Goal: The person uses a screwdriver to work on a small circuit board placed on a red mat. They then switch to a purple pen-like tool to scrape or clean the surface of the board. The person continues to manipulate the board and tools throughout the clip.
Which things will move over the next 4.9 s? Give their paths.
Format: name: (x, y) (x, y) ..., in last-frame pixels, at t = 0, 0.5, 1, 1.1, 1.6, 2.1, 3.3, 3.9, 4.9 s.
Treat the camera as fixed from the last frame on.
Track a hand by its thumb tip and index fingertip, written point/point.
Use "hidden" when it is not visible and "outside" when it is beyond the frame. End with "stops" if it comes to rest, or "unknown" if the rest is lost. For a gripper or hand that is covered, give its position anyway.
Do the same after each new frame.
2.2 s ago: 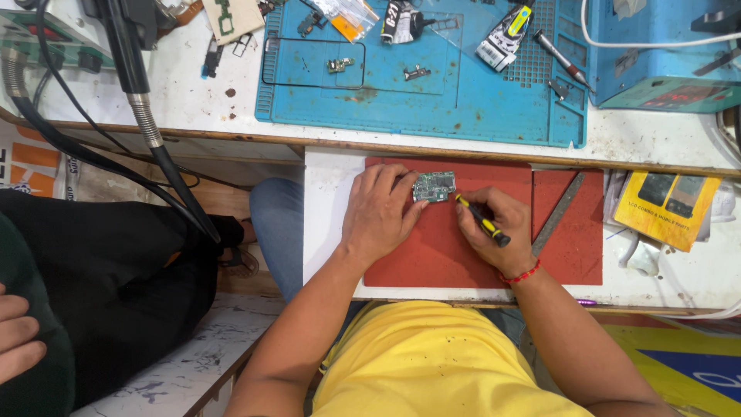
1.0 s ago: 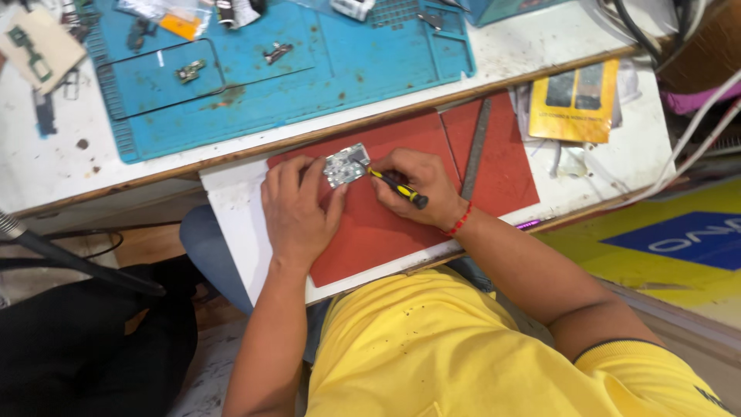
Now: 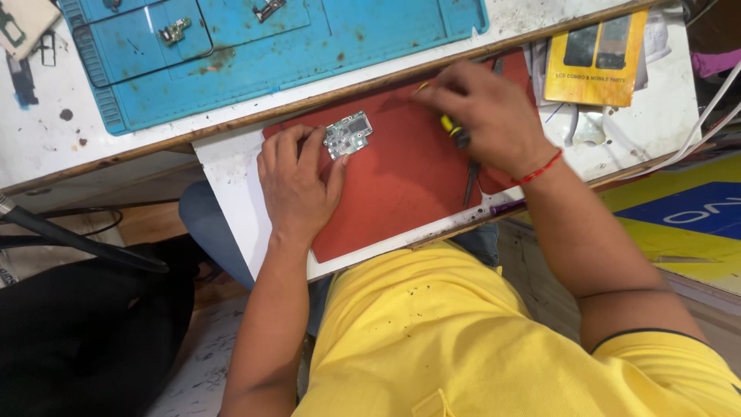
yellow and black screwdriver: (447, 120) (428, 99) stops
small green circuit board: (347, 136) (356, 153) (356, 153) (356, 153) (356, 153) (356, 153) (356, 153) (356, 153) (344, 128)
purple and teal toothbrush: hidden hidden hidden (497, 82) (497, 82) (497, 82) (634, 194) (547, 191) (366, 137)
white pull-out desk tray: (452, 139) (452, 139) (469, 165) (468, 171) (470, 188) (463, 181) (457, 175) (449, 146) (449, 146)
left hand: (345, 161)/(323, 130) (266, 222)/(215, 205) (285, 259)/(279, 249) (287, 268)/(281, 255) (289, 282)/(283, 270) (283, 275)/(281, 262) (271, 267)/(270, 255) (282, 210)/(253, 194) (337, 150)/(301, 121)
right hand: (453, 127)/(417, 100) (621, 173)/(655, 170) (611, 179)/(611, 168) (607, 190)/(606, 178) (604, 211)/(603, 197) (533, 226)/(542, 220) (623, 222)/(600, 221) (532, 205)/(535, 184) (407, 164)/(370, 135)

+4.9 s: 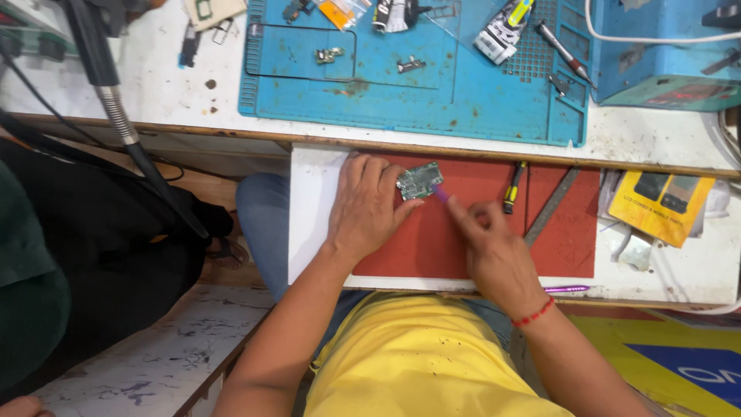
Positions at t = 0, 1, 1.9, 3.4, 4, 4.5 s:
small green circuit board: (419, 182) (417, 202) (414, 195) stops
purple and teal toothbrush: (447, 200) (441, 215) (427, 217) (442, 198) (420, 216) (422, 220)
left hand: (419, 203)/(399, 168) (409, 226)/(400, 187) (405, 217)/(393, 186) stops
right hand: (474, 236)/(451, 199) (470, 248)/(447, 211) (462, 242)/(436, 207) (464, 236)/(440, 200) (454, 243)/(431, 208) (461, 248)/(434, 209)

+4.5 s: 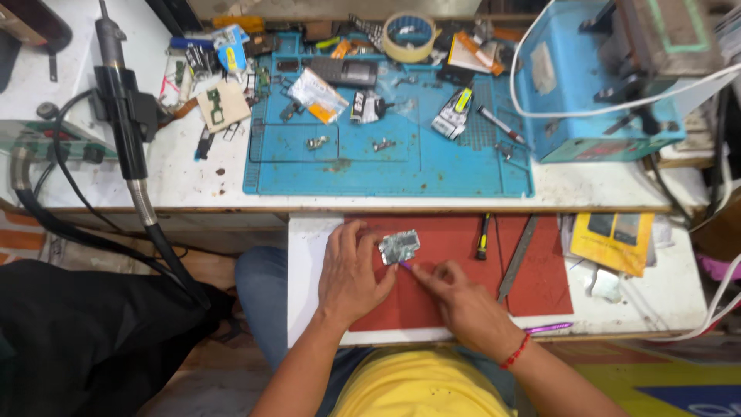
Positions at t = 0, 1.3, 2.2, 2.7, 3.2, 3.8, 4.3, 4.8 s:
purple and teal toothbrush: (410, 268) (420, 262) (416, 246) (420, 253) (412, 264) (422, 253) (421, 250) (422, 246)
left hand: (394, 265)/(377, 236) (390, 270)/(372, 244) (385, 258)/(376, 245) (392, 269)/(374, 242) (394, 271)/(375, 244) (392, 272)/(374, 245) (393, 274)/(372, 249) (389, 279)/(370, 247)

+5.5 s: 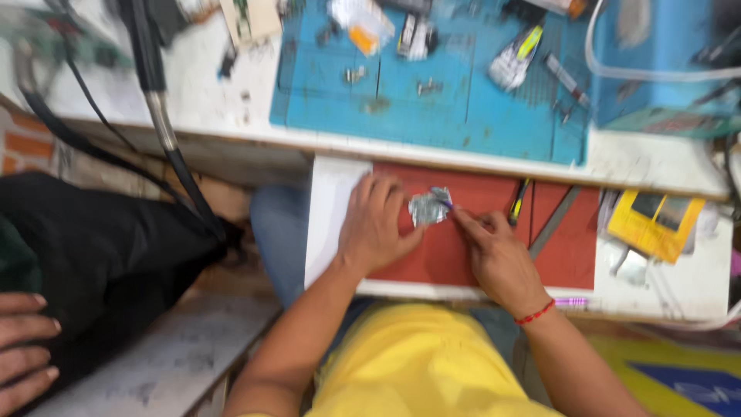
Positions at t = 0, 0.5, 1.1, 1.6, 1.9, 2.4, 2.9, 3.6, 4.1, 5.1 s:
purple and teal toothbrush: (452, 207) (453, 201) (439, 229) (451, 218) (457, 204) (455, 206) (446, 218) (433, 234) (429, 232) (451, 207)
right hand: (475, 252)/(450, 218) (472, 246)/(451, 212) (469, 256)/(446, 225) (469, 253)/(450, 221) (473, 244)/(454, 211) (470, 247)/(449, 212) (467, 247)/(447, 214) (473, 263)/(444, 225) (457, 254)/(436, 224) (470, 250)/(447, 217)

